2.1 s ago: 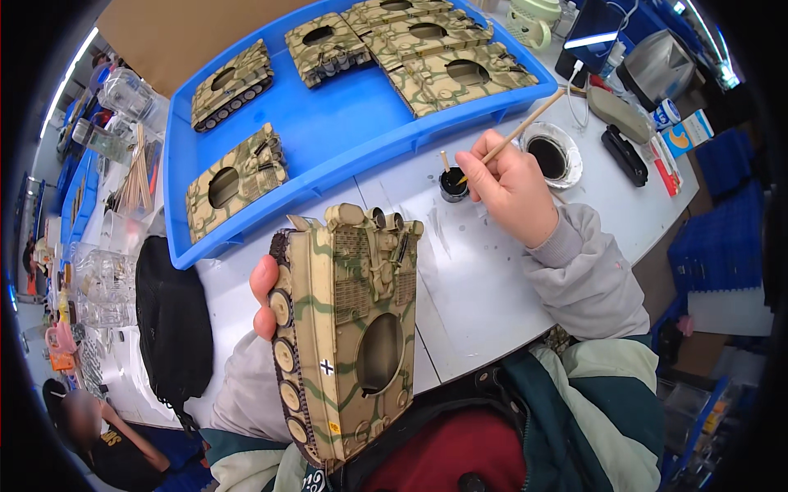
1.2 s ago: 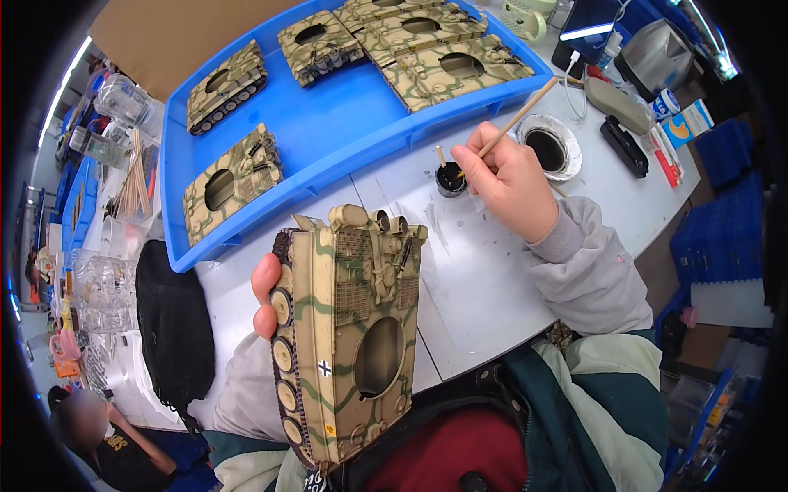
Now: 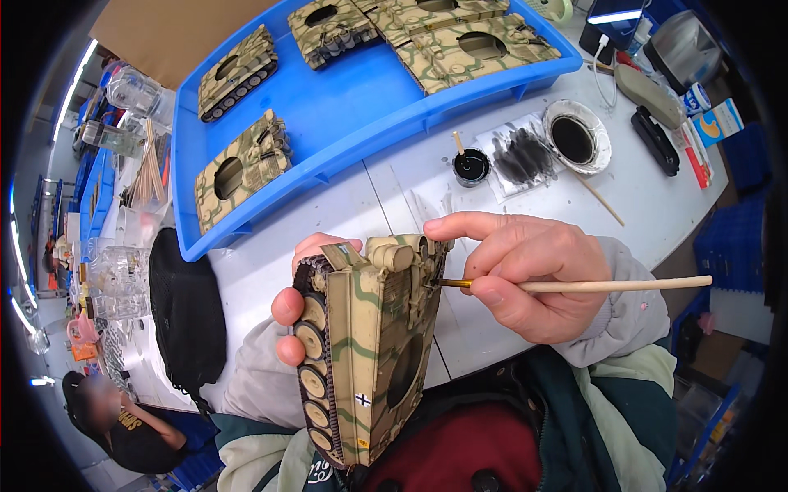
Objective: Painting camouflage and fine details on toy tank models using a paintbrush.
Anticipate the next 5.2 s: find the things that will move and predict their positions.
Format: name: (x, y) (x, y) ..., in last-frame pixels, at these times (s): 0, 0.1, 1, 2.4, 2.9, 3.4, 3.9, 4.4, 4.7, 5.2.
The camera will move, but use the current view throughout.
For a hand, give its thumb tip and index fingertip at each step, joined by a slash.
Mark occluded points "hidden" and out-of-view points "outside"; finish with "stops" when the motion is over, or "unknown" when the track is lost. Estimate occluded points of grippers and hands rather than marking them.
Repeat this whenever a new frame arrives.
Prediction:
camouflage toy tank hull: (367, 344) (368, 345) (368, 344) (363, 345) (363, 346) (364, 341) (357, 327) stops
wooden-handled paintbrush: (576, 287) (576, 289) (578, 286) (573, 293) (573, 292) (571, 266) (566, 269) (568, 267) (567, 261) (569, 259)
left hand: (283, 348)/(313, 248) (285, 349)/(316, 246) (280, 349)/(320, 252) (260, 323)/(314, 253) (256, 319)/(331, 250) (242, 323)/(296, 259) (231, 281)/(306, 216) (233, 277)/(288, 209) (239, 289)/(289, 222) (243, 290)/(287, 223)
right hand: (483, 278)/(499, 304) (484, 277)/(497, 305) (477, 271)/(496, 276) (465, 304)/(490, 297) (471, 299)/(495, 298) (486, 281)/(501, 276) (476, 270)/(491, 261) (482, 266)/(491, 260) (481, 261)/(493, 257) (483, 253)/(492, 251)

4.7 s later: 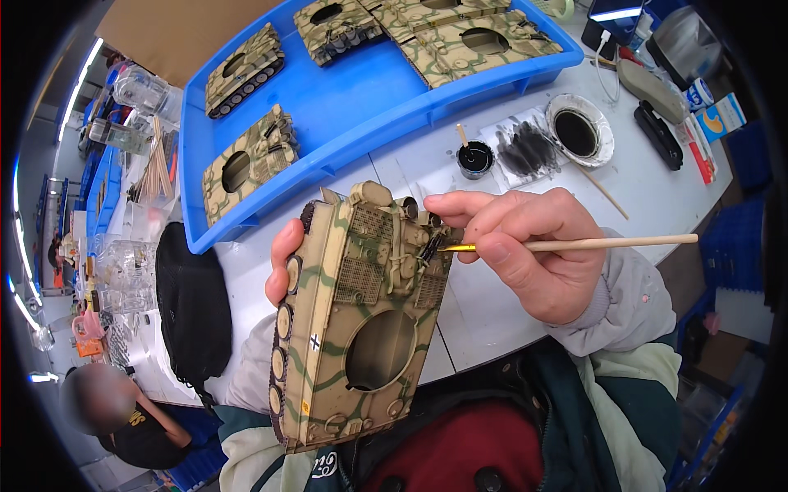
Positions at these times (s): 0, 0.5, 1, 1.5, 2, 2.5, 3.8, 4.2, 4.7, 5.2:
camouflage toy tank hull: (359, 317) (359, 316) (361, 316) (373, 337) (383, 334) (382, 334) (383, 333) stops
wooden-handled paintbrush: (569, 245) (571, 244) (585, 150) (539, 106) (544, 111) (578, 192) (583, 249) (583, 257) (583, 260) (581, 263)
left hand: (243, 278)/(293, 210) (246, 279)/(291, 211) (241, 273)/(305, 206) (283, 343)/(266, 272) (290, 335)/(277, 265) (298, 341)/(282, 282) (300, 345)/(290, 280) (300, 353)/(284, 291) unknown
right hand: (483, 246)/(495, 242) (485, 238)/(494, 236) (516, 147)/(521, 160) (482, 130)/(500, 144) (484, 132)/(502, 147) (519, 188)/(514, 193) (469, 247)/(490, 239) (468, 248)/(496, 244) (485, 244)/(490, 231) (482, 243)/(490, 234)

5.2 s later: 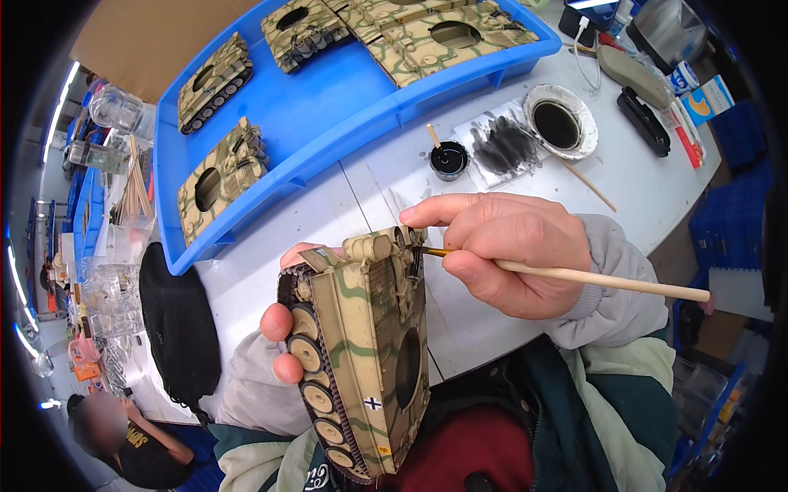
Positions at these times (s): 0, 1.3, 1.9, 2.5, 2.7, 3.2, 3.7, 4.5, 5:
camouflage toy tank hull: (362, 352) (361, 351) (325, 320) (324, 316) (324, 316) (323, 315) (323, 317) hidden hidden
wooden-handled paintbrush: (565, 274) (566, 271) (563, 214) (562, 252) (559, 243) (557, 247) (556, 244) (544, 191) (541, 146)
left hand: (282, 394)/(266, 303) (277, 384)/(238, 325) (220, 266)/(247, 197) (219, 255)/(257, 194) unknown
right hand: (455, 257)/(461, 249) (458, 254)/(458, 252) (476, 224)/(482, 223) (458, 259)/(471, 248) (460, 252)/(473, 240) (455, 256)/(469, 245) (455, 259)/(469, 248) (479, 206)/(488, 209) (488, 137)/(490, 157)

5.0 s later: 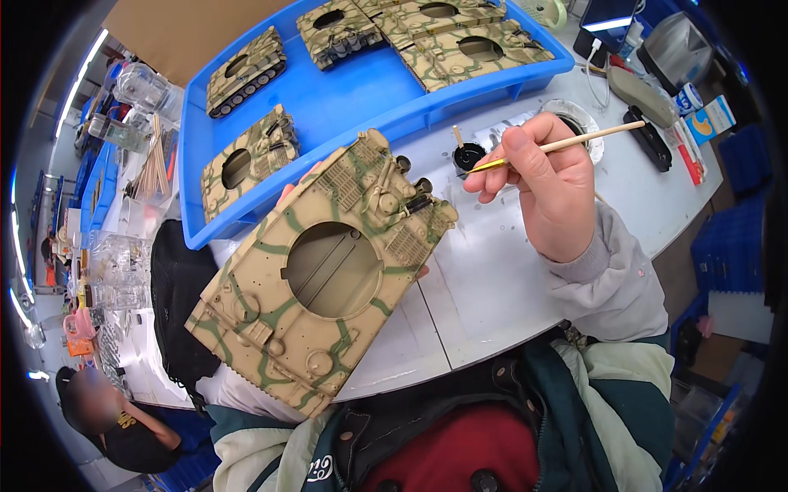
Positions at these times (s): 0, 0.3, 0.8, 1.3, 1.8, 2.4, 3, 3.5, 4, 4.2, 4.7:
camouflage toy tank hull: hidden hidden (373, 301) (377, 296) (377, 301) (382, 304) (394, 308) stops
wooden-handled paintbrush: (554, 146) (553, 131) (540, 112) (529, 110) (556, 117) (572, 199) (577, 232) stops
right hand: (511, 135)/(511, 154) (509, 121)/(512, 140) (488, 119)/(498, 141) (480, 129)/(494, 147) (489, 125)/(504, 146) (507, 209)/(506, 205) (483, 235)/(503, 229) (493, 230)/(500, 225) (492, 235)/(498, 231) (491, 229)/(499, 223) (481, 230)/(501, 228)

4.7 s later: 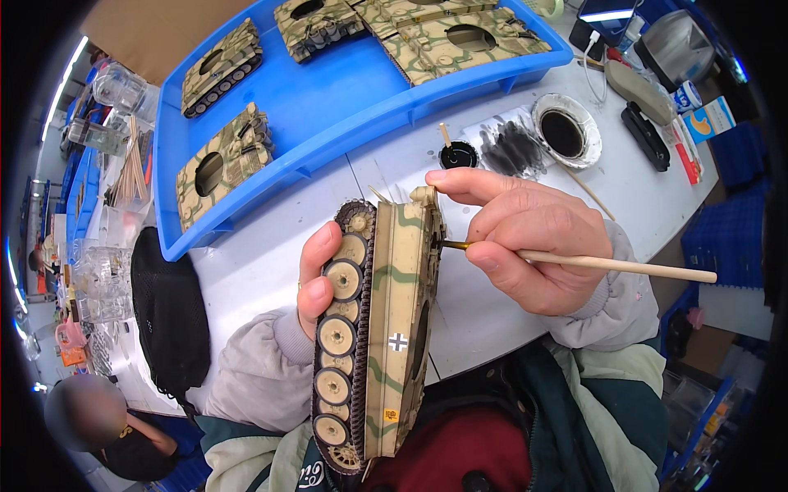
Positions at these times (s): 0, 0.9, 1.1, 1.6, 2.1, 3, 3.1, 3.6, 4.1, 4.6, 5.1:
camouflage toy tank hull: (378, 328) (378, 330) (378, 330) (378, 329) (369, 324) (341, 313) (342, 313) (358, 322) (368, 324) stops
wooden-handled paintbrush: (579, 261) (578, 250) (580, 249) (582, 234) (579, 206) (533, 115) (529, 110) (578, 196) (575, 244) stops
left hand: (290, 269)/(361, 207) (291, 271)/(375, 212) (291, 268)/(380, 214) (285, 285)/(359, 209) (273, 258)/(345, 202) (258, 269)/(287, 195) (259, 267)/(289, 193) (258, 279)/(305, 196) (276, 298)/(304, 202) (292, 294)/(315, 215) (270, 292)/(302, 201)
right hand: (470, 250)/(493, 249) (476, 231)/(485, 236) (489, 233)/(492, 239) (481, 226)/(493, 227) (510, 206)/(517, 205) unknown

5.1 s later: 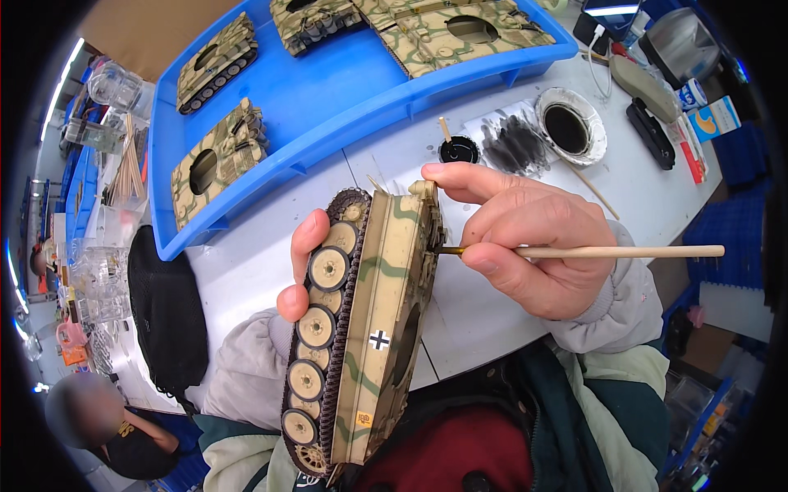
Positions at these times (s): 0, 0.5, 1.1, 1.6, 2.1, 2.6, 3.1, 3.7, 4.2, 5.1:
wooden-handled paintbrush: (580, 252) (581, 249) (582, 248) (583, 247) (598, 164) (535, 104) (535, 103) (578, 215) (575, 235) (577, 226)
left hand: (263, 295)/(295, 200) (274, 289)/(316, 206) (274, 273)/(351, 208) (286, 253)/(376, 216) (269, 284)/(301, 192) (266, 268)/(307, 182) (288, 266)/(317, 179) (293, 284)/(316, 187) (292, 286)/(312, 188) (296, 287)/(309, 190)
right hand: (464, 254)/(488, 252) (466, 254)/(486, 253) (468, 251)/(489, 254) (470, 248)/(493, 255) (510, 163)/(520, 174) (473, 123)/(490, 143) (473, 124)/(489, 142) (482, 219)/(487, 211) (475, 221)/(478, 235) (476, 209)/(474, 220)

